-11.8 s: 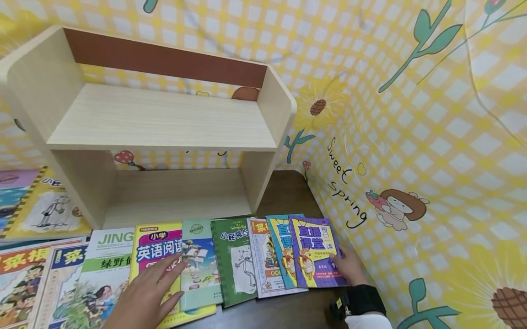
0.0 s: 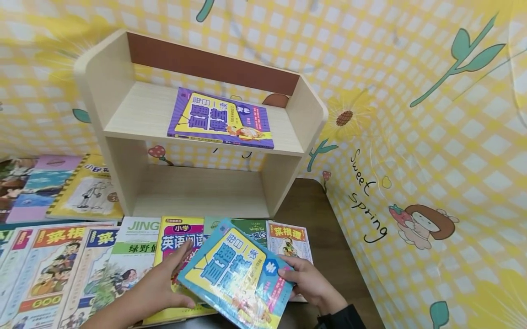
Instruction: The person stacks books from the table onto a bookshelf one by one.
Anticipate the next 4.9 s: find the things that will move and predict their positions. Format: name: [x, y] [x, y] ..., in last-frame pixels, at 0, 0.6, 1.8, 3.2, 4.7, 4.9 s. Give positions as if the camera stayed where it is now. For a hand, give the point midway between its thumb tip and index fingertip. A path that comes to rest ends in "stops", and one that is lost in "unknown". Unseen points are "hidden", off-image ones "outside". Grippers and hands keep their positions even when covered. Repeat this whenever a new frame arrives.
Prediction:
blue and yellow book: [239, 277] [227, 271] [208, 224] [208, 210] [209, 197] [209, 195]
left hand: [189, 266] [183, 266] [165, 234] [176, 216] [182, 210] [181, 208]
right hand: [266, 262] [253, 249] [239, 214] [231, 216] [226, 207] [228, 207]

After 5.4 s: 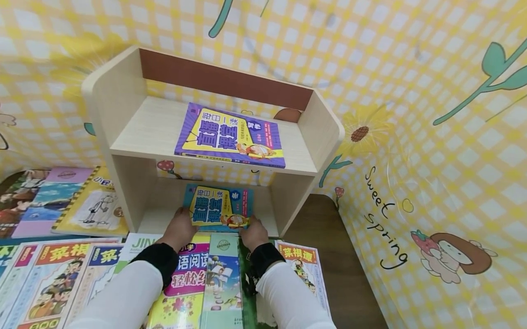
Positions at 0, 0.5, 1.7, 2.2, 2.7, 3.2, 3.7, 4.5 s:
white book with orange title banner: [304, 275] [304, 275] [304, 275] [304, 275] [303, 285] [303, 285] [304, 287] [281, 285]
left hand: [186, 216] [187, 212] [172, 238] [173, 268] [177, 276] [181, 281] [180, 281] [182, 277]
right hand: [238, 220] [237, 217] [269, 253] [305, 292] [306, 294] [306, 293] [305, 294] [299, 279]

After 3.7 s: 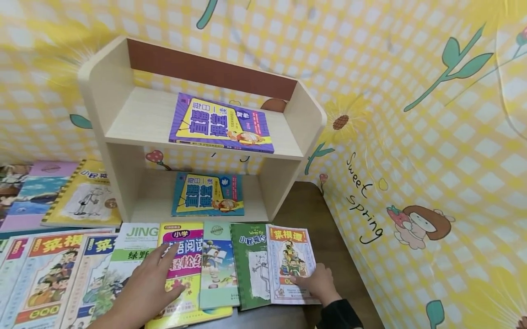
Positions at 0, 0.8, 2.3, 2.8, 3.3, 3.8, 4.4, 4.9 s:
white book with orange title banner: [293, 264] [273, 262] [223, 277] [222, 277] [218, 263] [208, 237] [203, 215] [214, 164]
left hand: [177, 265] [178, 261] [179, 267] [180, 266] [173, 260] [164, 247] [152, 230] [166, 171]
right hand: [294, 273] [288, 259] [239, 256] [239, 251] [251, 230] [243, 227] [246, 225] [251, 177]

